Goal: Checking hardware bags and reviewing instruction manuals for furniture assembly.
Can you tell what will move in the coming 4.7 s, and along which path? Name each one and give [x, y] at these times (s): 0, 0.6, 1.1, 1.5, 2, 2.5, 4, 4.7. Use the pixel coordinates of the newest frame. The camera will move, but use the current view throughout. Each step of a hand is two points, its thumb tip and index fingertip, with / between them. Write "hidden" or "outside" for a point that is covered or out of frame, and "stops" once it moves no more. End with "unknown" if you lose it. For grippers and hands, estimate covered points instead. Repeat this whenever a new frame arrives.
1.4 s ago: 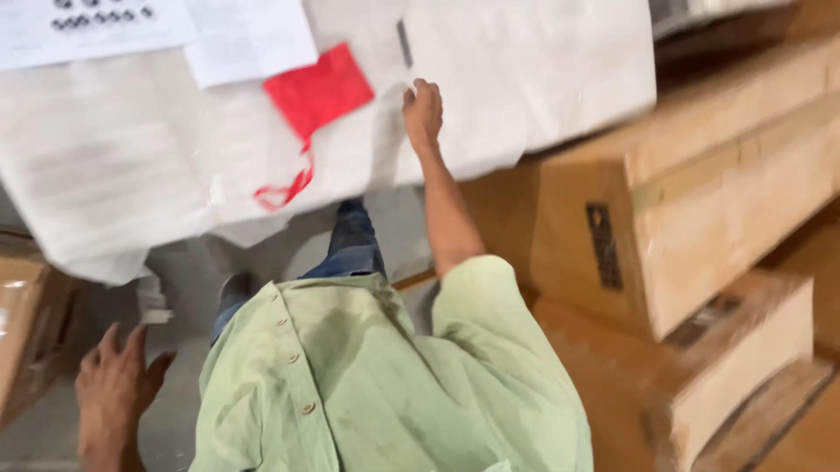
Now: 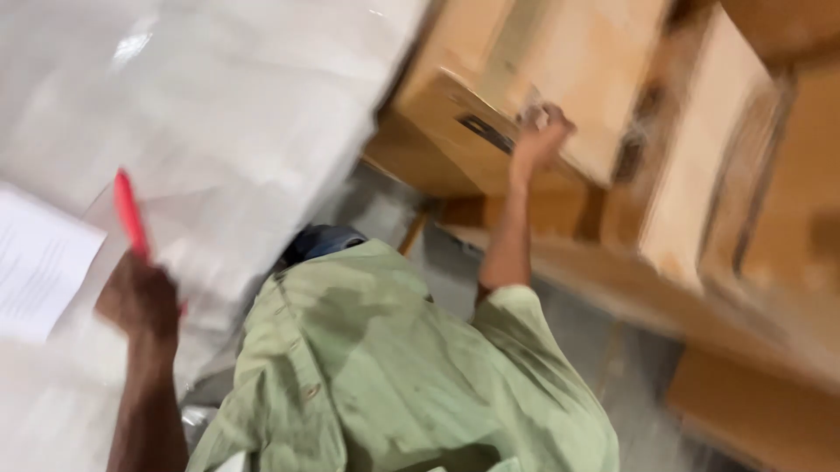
red hardware pouch: [130, 216] [146, 218] [61, 222] outside [113, 363] [137, 338] [80, 374] [187, 233]
small tape scrap with dark stripes: [534, 113] [445, 380] stops
left hand: [140, 265]/[144, 271] [21, 339]/[39, 299] [44, 367]/[76, 340] outside/[49, 433] outside [113, 433]/[53, 427] [67, 439]/[69, 431] outside
right hand: [532, 110]/[537, 103] [116, 245]/[115, 237] [83, 363]/[47, 366] [58, 407]/[49, 399] [74, 458]/outside [81, 396]/[66, 394] [53, 415]/[10, 389] [190, 230]/[162, 225]

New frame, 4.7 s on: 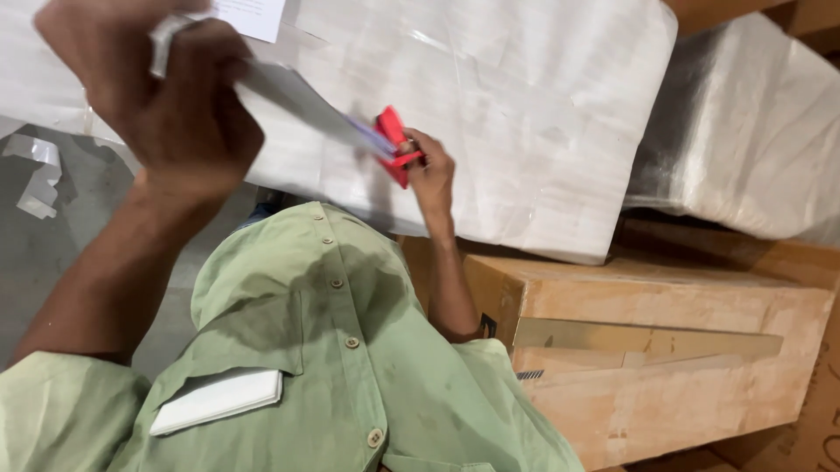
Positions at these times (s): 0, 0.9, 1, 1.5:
red hardware pouch: [396, 147] [437, 158] stops
folded white paper sheet: [295, 98] [306, 133] [310, 141] [318, 146]
left hand: [224, 53]/[232, 67] [235, 84]/[249, 91] [240, 86]/[256, 94] [258, 106]/[275, 90]
right hand: [413, 149]/[410, 130] [368, 192]/[369, 140] [358, 185]/[353, 147] [341, 179]/[345, 175]

